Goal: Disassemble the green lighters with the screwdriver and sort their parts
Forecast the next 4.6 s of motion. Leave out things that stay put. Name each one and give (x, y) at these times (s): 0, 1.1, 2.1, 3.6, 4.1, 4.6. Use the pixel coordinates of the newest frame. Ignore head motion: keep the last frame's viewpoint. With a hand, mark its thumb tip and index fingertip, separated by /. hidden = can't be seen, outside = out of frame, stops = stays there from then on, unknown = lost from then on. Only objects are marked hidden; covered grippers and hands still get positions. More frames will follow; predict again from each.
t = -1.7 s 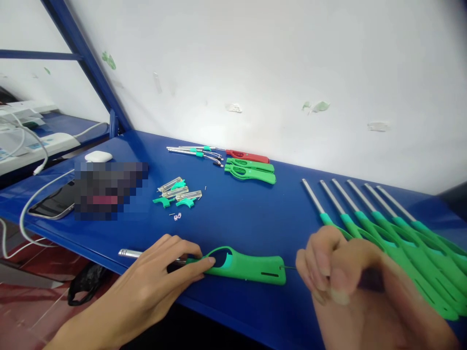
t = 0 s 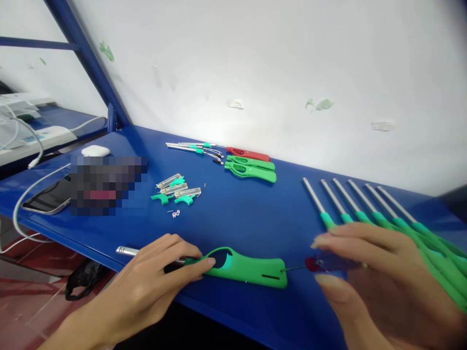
small screwdriver: (321, 263) (330, 261) hidden (323, 260) (325, 260) (338, 287)
right hand: (318, 261)/(323, 244) (351, 256)/(350, 234) unknown

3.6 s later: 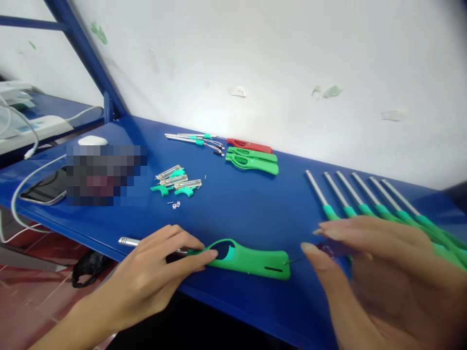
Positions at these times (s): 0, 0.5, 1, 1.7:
small screwdriver: (328, 251) (330, 251) (340, 278) (325, 272)
right hand: (314, 245)/(329, 237) (314, 256)/(321, 222) (296, 259)/(297, 244) (292, 255)/(291, 255)

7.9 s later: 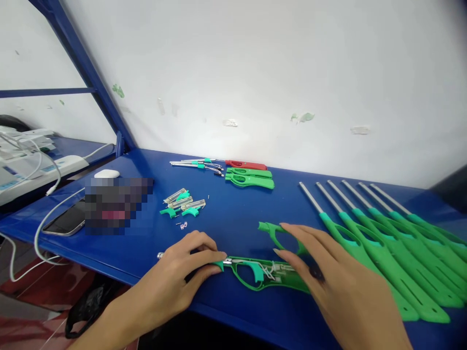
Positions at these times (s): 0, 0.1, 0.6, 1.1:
green long-neck lighter: (248, 272) (249, 278) (257, 277) (258, 277)
small screwdriver: (315, 271) (310, 268) (332, 308) (328, 304)
green lighter casing half: (293, 238) (292, 240) (301, 246) (301, 246)
left hand: (214, 261)/(233, 257) (214, 264)/(235, 259) (246, 266)/(253, 271) (241, 260)/(248, 268)
right hand: (286, 252)/(282, 225) (285, 248)/(281, 229) (308, 283)/(291, 279) (313, 279)/(296, 285)

